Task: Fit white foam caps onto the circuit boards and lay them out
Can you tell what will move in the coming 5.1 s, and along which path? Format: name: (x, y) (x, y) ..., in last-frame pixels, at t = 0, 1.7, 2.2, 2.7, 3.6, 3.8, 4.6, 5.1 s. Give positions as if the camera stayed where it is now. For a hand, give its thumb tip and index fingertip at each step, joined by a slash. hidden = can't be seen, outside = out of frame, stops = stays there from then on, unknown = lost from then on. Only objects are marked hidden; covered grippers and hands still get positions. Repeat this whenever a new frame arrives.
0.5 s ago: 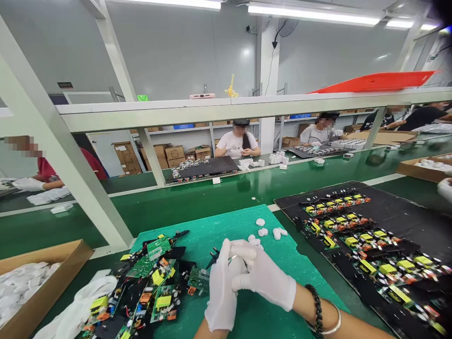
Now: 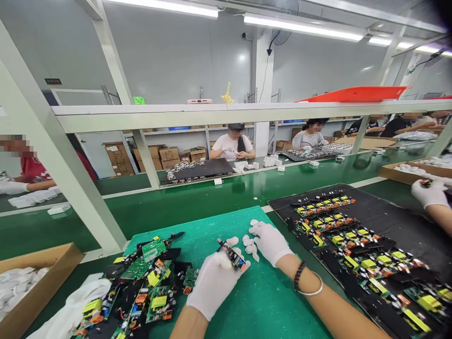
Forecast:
green circuit board with yellow transformer: (234, 256) (208, 250) (208, 240) (194, 233) (202, 249) (200, 248) (202, 248) (205, 247)
left hand: (232, 254)/(233, 240) (216, 242)/(212, 225) (211, 237)/(210, 219) (194, 235)/(192, 218) (200, 242)/(203, 224) (198, 241)/(200, 224) (201, 240)/(202, 223) (203, 239)/(206, 224)
right hand: (256, 237)/(250, 234) (211, 297)/(215, 245) unknown

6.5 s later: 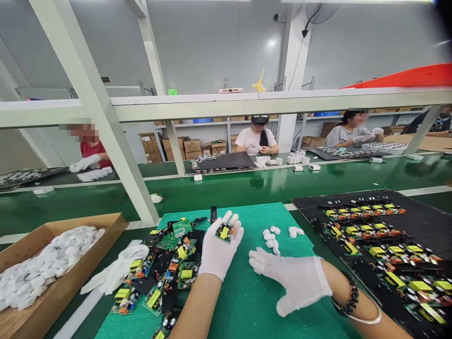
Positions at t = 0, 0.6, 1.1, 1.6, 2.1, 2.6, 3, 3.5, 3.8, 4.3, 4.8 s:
green circuit board with yellow transformer: (225, 233) (229, 232) (243, 232) (249, 246) (249, 249) (252, 247) (245, 246) (249, 247) (248, 245) stops
left hand: (223, 221)/(227, 212) (230, 229)/(227, 213) (240, 221)/(248, 222) (243, 221)/(258, 238) (243, 220)/(261, 246) (248, 222)/(262, 241) (237, 220)/(251, 246) (245, 222)/(253, 245) (243, 222)/(248, 245) (244, 222)/(254, 243) (241, 220)/(255, 246)
right hand: (281, 312)/(251, 263) (270, 285)/(251, 267) (262, 235)/(255, 227) (254, 233)/(249, 229) (254, 236)/(248, 237) (260, 226)/(250, 221) (253, 242)/(242, 224) (257, 232)/(242, 227) (253, 241)/(242, 223) (254, 237)/(244, 222) (257, 234)/(246, 221)

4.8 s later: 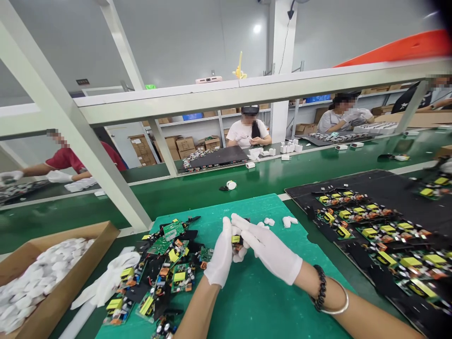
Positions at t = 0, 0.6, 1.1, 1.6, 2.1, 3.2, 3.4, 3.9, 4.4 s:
green circuit board with yellow transformer: (237, 241) (238, 249) (244, 245) (238, 241) (236, 237) (233, 244) (228, 257) (211, 250) (224, 191)
white foam cap: hidden hidden (242, 235) (237, 232) (245, 237) (238, 231) (243, 241) (232, 231) hidden
left hand: (228, 218)/(245, 243) (236, 220)/(255, 243) (237, 220)/(254, 243) (230, 220)/(253, 239) (232, 221)/(245, 230) (227, 216)/(250, 224) (226, 219)/(247, 229) (225, 224)/(249, 225) (226, 227)/(244, 225)
right hand: (245, 232)/(235, 219) (239, 237)/(235, 244) (243, 234)/(234, 232) (249, 225)/(233, 224) (245, 246)/(235, 216) (243, 253)/(237, 210) (244, 225)/(246, 199) (236, 252)/(226, 224) (228, 196)/(231, 185)

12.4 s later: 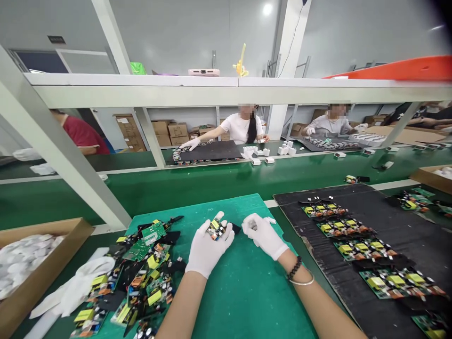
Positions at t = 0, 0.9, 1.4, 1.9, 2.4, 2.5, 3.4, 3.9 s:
green circuit board with yellow transformer: (217, 229) (233, 236) (238, 242) (231, 239) (233, 236) (232, 235) (234, 240) (236, 241)
white foam cap: (251, 224) (248, 229) (245, 232) hidden hidden hidden (234, 243) (236, 244)
left hand: (212, 222)/(220, 213) (230, 228)/(232, 210) (231, 231)/(240, 216) (230, 221)/(245, 223) (228, 222)/(239, 222) (228, 222)/(239, 222) unknown
right hand: (247, 228)/(243, 223) (237, 230)/(239, 239) (245, 229)/(250, 235) (236, 240)/(238, 244) (232, 245)/(231, 221) (231, 244)/(231, 219) (237, 234)/(231, 219) (238, 233)/(234, 223)

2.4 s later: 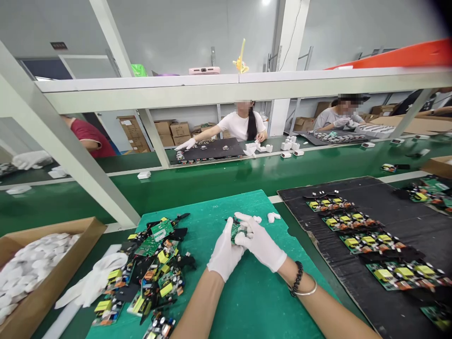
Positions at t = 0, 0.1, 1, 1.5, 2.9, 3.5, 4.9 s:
right hand: (238, 240)/(235, 216) (237, 239)/(235, 215) (242, 229)/(236, 214) (243, 228)/(238, 219) (235, 238)/(234, 218) (238, 239)/(234, 216) (239, 234)/(237, 222)

